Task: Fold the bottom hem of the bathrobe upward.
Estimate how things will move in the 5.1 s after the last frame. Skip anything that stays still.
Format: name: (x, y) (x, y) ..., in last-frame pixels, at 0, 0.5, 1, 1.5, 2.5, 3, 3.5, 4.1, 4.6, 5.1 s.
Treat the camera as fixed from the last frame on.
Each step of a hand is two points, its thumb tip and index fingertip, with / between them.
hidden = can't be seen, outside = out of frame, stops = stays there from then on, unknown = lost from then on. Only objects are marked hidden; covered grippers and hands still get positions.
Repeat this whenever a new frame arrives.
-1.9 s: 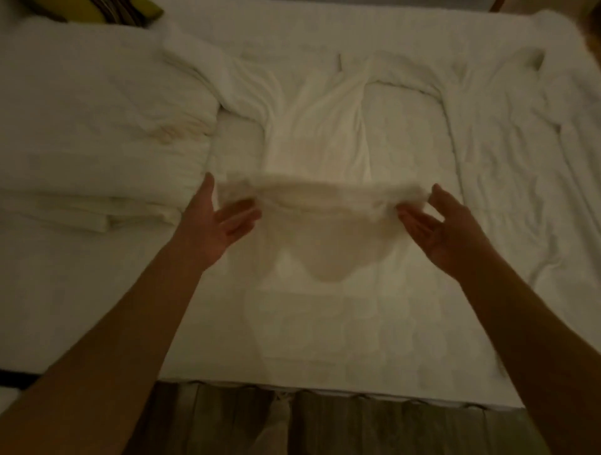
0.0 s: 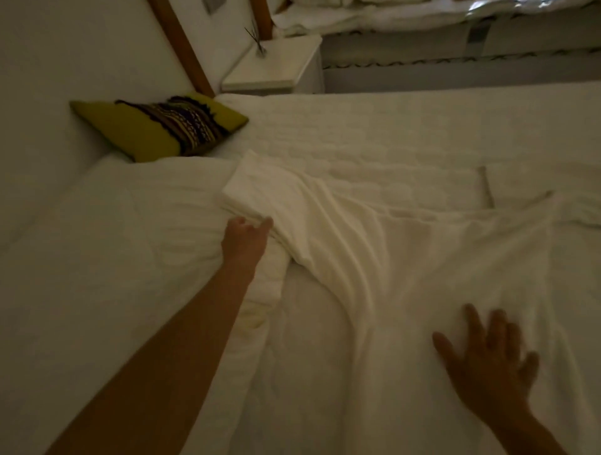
white bathrobe: (441, 319) (447, 313) (460, 313) (460, 319) (439, 340) (442, 345) (454, 391) outside outside (469, 290)
right hand: (438, 335)/(472, 308) (435, 341)/(469, 314) (574, 304)/(552, 299) (545, 286)/(567, 274) (452, 274)/(473, 245) (453, 289)/(471, 254) (517, 326)/(529, 295) outside outside (494, 244)/(515, 214)

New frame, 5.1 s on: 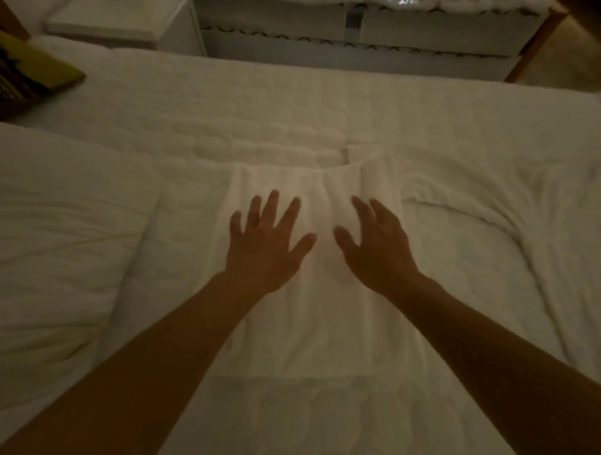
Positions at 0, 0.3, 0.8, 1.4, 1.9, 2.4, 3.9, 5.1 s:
white bathrobe: (317, 272) (307, 263) (302, 302) hidden hidden hidden hidden hidden
white bathrobe: (563, 249) (563, 249) (563, 249) (563, 249) (563, 249) (563, 249) (563, 249) outside
left hand: (314, 235)/(297, 198) (289, 252)/(278, 215) (245, 272)/(229, 276) unknown
right hand: (336, 224)/(356, 193) (366, 232)/(388, 214) (363, 277)/(371, 286) outside outside outside outside unknown

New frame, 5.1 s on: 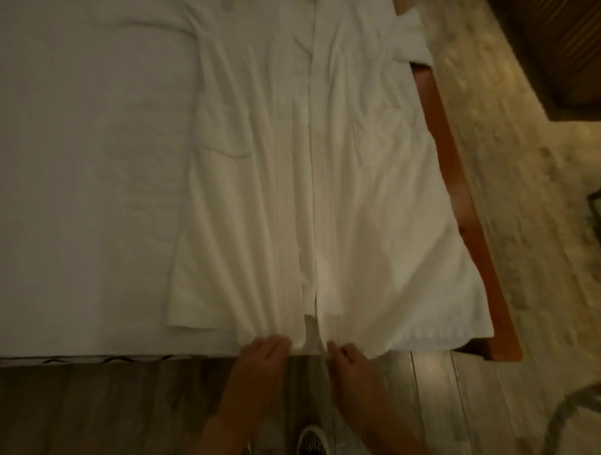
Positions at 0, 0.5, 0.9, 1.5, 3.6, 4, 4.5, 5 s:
white bathrobe: (319, 159) (315, 163) (310, 169) (312, 164) (310, 148) (315, 144) (310, 117) (310, 111)
left hand: (283, 374)/(292, 347) (209, 318)/(188, 288) (185, 308)/(176, 287) (185, 308)/(170, 290) (272, 157)/(262, 158) (271, 95)/(257, 87) (277, 16)/(267, 9) (283, 34)/(268, 16)
right hand: (320, 373)/(324, 350) (335, 370)/(337, 315) (287, 312)/(289, 307) (297, 281)/(299, 276) (292, 95)/(299, 119) (302, 69)/(308, 89) (299, 16)/(300, 28) outside/(296, 2)

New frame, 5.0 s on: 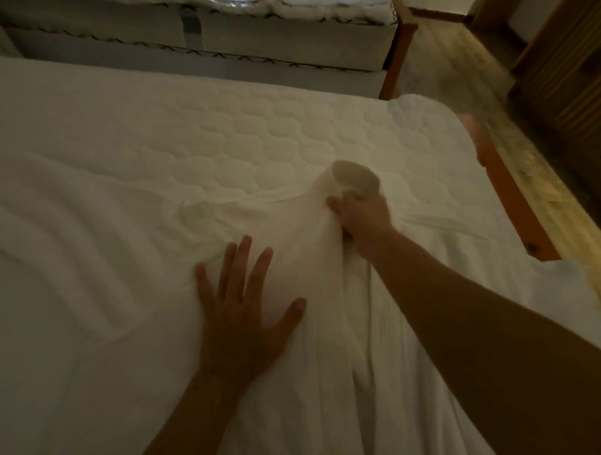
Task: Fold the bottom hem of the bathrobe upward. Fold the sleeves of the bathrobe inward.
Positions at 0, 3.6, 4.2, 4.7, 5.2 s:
white bathrobe: (333, 356) hidden (198, 324) (181, 320) (222, 352)

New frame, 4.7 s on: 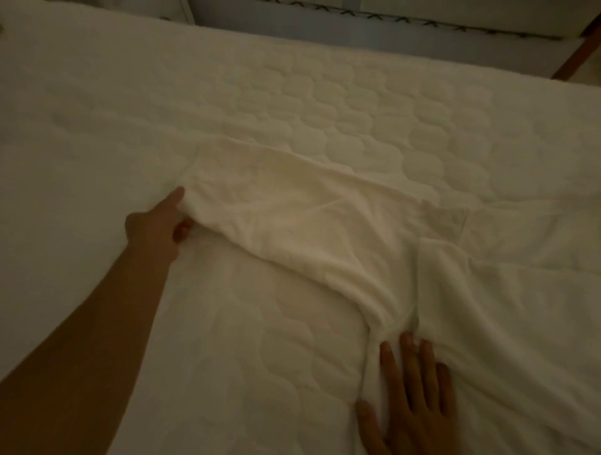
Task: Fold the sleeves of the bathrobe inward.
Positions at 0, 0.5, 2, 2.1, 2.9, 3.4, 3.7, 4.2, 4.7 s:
white bathrobe: (479, 328) (508, 364) (553, 391) (507, 353) (414, 338) (445, 308) (405, 281) (405, 285) (428, 314)
left hand: (174, 185)/(173, 202) (207, 182)/(185, 158) (323, 185)/(317, 196) (275, 151)/(269, 167) (209, 166)/(200, 173) (207, 157)/(201, 169) (199, 159)/(187, 169) (248, 202)/(246, 171) (367, 217)/(353, 188)
right hand: (364, 394)/(389, 348) (363, 398)/(390, 344) (361, 406)/(385, 345) (361, 406)/(386, 347) (440, 260)/(457, 249) (481, 201)/(515, 241) (443, 185)/(472, 216) (443, 188)/(469, 219) (464, 216)/(475, 203)

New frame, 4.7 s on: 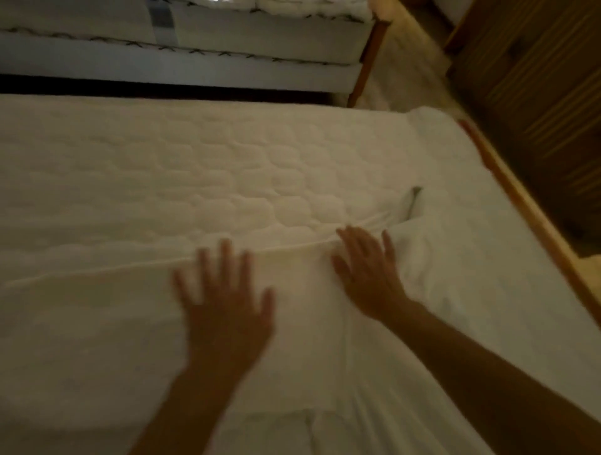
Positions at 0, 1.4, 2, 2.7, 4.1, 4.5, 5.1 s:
white bathrobe: (343, 356) (376, 305) (372, 313) (372, 319) (430, 406) outside outside
left hand: (262, 293)/(238, 264) (332, 289)/(315, 263) (377, 235)/(359, 219) (342, 229)/(330, 241) (389, 294)/(376, 262) outside outside
right hand: (337, 256)/(340, 237) (404, 218)/(401, 218) (404, 211)/(423, 221) (400, 189)/(406, 195) outside/(497, 425) outside outside

